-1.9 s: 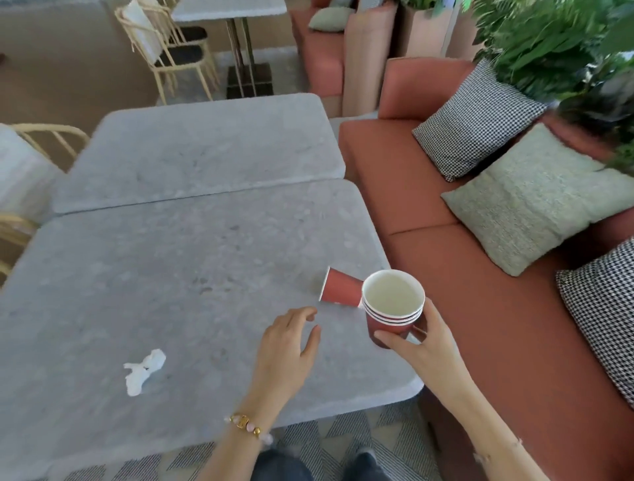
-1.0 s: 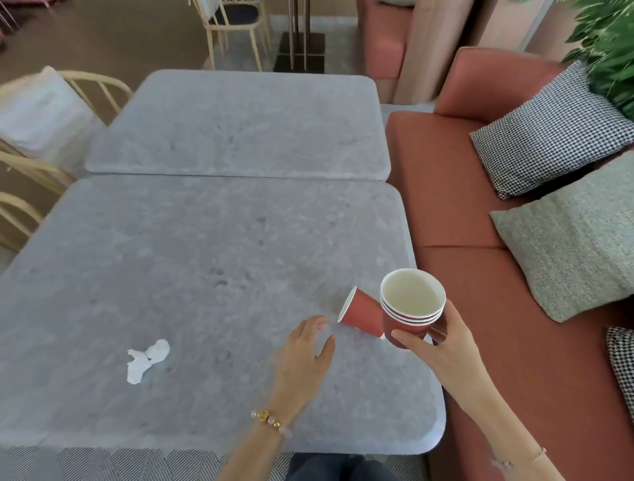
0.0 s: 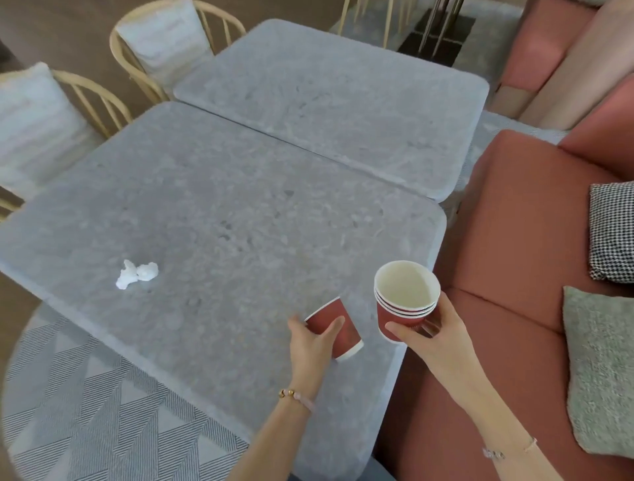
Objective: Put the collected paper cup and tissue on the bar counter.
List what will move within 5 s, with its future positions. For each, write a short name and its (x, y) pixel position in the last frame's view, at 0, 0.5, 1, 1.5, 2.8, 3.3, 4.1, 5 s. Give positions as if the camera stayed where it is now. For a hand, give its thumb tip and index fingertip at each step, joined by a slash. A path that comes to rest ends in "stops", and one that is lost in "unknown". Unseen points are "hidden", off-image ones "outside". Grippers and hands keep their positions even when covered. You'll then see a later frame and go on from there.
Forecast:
stack of red paper cups: (405, 300) (402, 299) (369, 298) (337, 317) (310, 286) (212, 305) (85, 299) (147, 236)
single red paper cup: (335, 328) (327, 306) (311, 254) (319, 264) hidden hidden hidden hidden
left hand: (341, 318)/(309, 317) (337, 307)/(297, 278) (324, 277)/(277, 218) (332, 298)/(291, 223) (235, 293)/(235, 273) (116, 342)/(121, 319) (15, 341)/(16, 321) (99, 278)/(103, 263)
right hand: (385, 330)/(406, 286) (383, 328)/(405, 283) (350, 324)/(374, 280) (315, 330)/(339, 281) (292, 323)/(313, 270) (204, 349)/(210, 293) (76, 339)/(84, 286) (131, 265)/(151, 224)

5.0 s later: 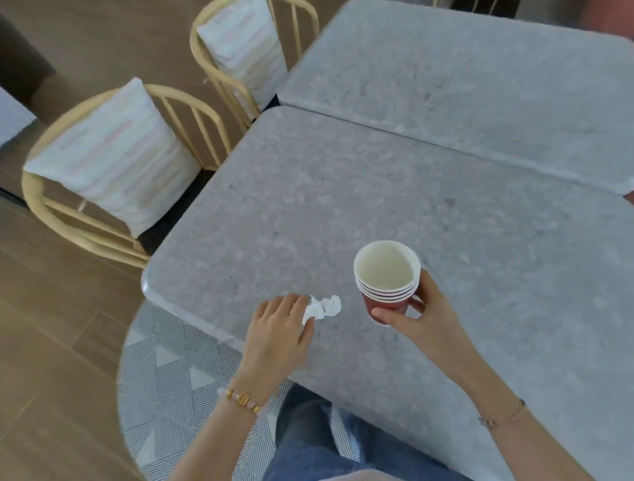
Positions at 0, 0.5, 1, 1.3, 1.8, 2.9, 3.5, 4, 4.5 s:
stack of red paper cups: (387, 281) (402, 295) (408, 310) (399, 299) (398, 276) (324, 258) (265, 283) (29, 339) outside
crumpled white tissue: (321, 308) (324, 311) (322, 314) (321, 299) (322, 244) (236, 246) (155, 322) outside outside
left hand: (308, 323)/(307, 306) (308, 331)/(343, 301) (309, 316)/(333, 313) (314, 301)/(333, 296) (321, 252)/(338, 232) (245, 253)/(244, 239) (172, 321)/(163, 300) outside outside
right hand: (373, 315)/(391, 268) (373, 318)/(411, 284) (375, 328)/(418, 299) (367, 318)/(411, 288) (363, 297)/(408, 266) (305, 291)/(327, 253) (257, 323)/(265, 266) (36, 382)/(20, 327) outside

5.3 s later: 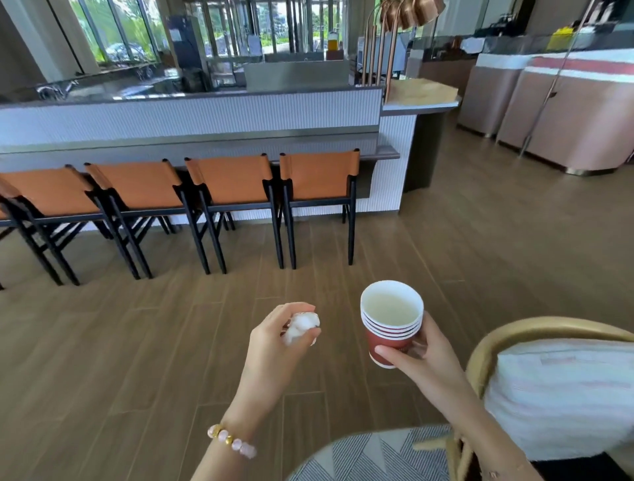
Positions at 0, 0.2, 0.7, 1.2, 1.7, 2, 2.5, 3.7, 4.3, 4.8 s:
stack of red paper cups: (391, 321) (399, 275) (416, 199) (442, 155) (466, 127) (474, 117) (481, 102) (530, 85) (525, 75) (520, 68)
crumpled white tissue: (301, 326) (321, 278) (363, 191) (402, 145) (435, 118) (444, 113) (457, 96) (511, 82) (509, 70) (506, 66)
left hand: (315, 331)/(317, 314) (333, 282)/(334, 267) (370, 194)/(372, 185) (408, 149)/(411, 140) (440, 119)/(443, 113) (448, 113)/(450, 109) (461, 97)/(462, 91) (513, 84)/(515, 79) (511, 71)/(513, 67) (507, 67)/(509, 64)
right hand: (376, 354)/(391, 311) (385, 301)/(398, 267) (403, 214)/(416, 195) (429, 165)/(444, 152) (456, 135)/(467, 125) (465, 124)/(476, 114) (472, 109)/(482, 100) (523, 91)/(531, 83) (519, 80)/(525, 73) (516, 73)/(520, 66)

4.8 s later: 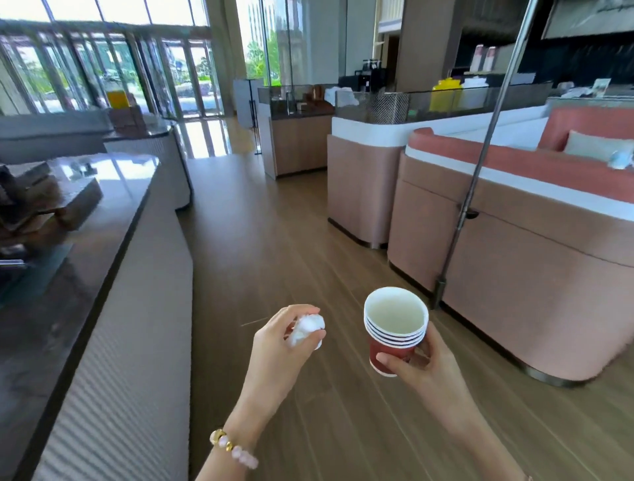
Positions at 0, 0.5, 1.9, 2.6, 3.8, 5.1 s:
stack of red paper cups: (395, 329) (351, 236) (289, 146) (273, 134) (280, 117) (328, 109)
crumpled white tissue: (307, 329) (298, 235) (266, 147) (254, 132) (267, 117) (318, 106)
left hand: (320, 331)/(323, 315) (307, 236)/(307, 226) (269, 148)/(270, 143) (257, 133)/(258, 129) (270, 118)/(270, 115) (320, 107)/(320, 105)
right hand: (377, 363)/(393, 319) (342, 254)/(349, 230) (286, 155)/(288, 145) (270, 140)/(273, 132) (277, 122)/(280, 116) (324, 113)/(328, 108)

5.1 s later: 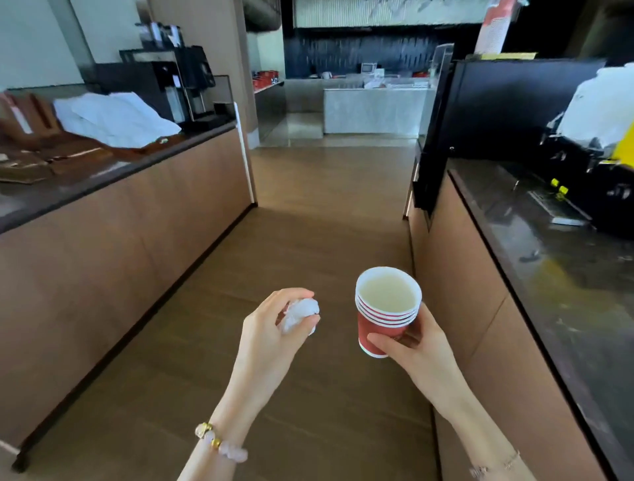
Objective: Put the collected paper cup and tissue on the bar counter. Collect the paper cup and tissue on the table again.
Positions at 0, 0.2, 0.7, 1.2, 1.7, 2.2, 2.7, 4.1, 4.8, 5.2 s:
stack of red paper cups: (387, 309) (404, 287) (464, 253) (570, 300) outside outside outside outside outside outside
crumpled white tissue: (300, 314) (328, 275) (398, 213) (492, 231) (573, 250) (595, 255) (593, 277) (595, 286) (584, 280) (584, 280)
left hand: (314, 316)/(318, 299) (339, 278)/(344, 263) (407, 219)/(413, 209) (501, 244)/(508, 234) (578, 267)/(591, 258) (598, 275)/(613, 268) (595, 295)/(609, 289) (599, 304)/(629, 296) outside outside
right hand: (369, 343)/(385, 300) (383, 308)/(400, 274) (430, 254)/(461, 236) (527, 286)/(570, 276) (612, 318)/outside (626, 340)/outside (619, 342)/outside (617, 334)/outside outside outside

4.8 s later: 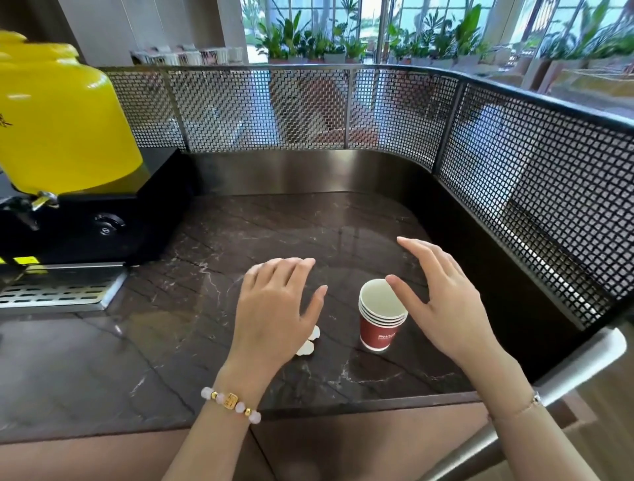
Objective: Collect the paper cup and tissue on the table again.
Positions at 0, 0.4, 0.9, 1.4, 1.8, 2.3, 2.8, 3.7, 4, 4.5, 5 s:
left hand: (319, 284)/(308, 266) (310, 279)/(297, 259) (317, 292)/(307, 267) (594, 378)/(561, 328) outside outside outside outside outside (633, 119)/(627, 113) (585, 102)/(575, 102)
right hand: (391, 277)/(400, 239) (376, 278)/(386, 241) (377, 302)/(394, 262) outside outside outside outside outside outside outside (596, 111)/(600, 103)

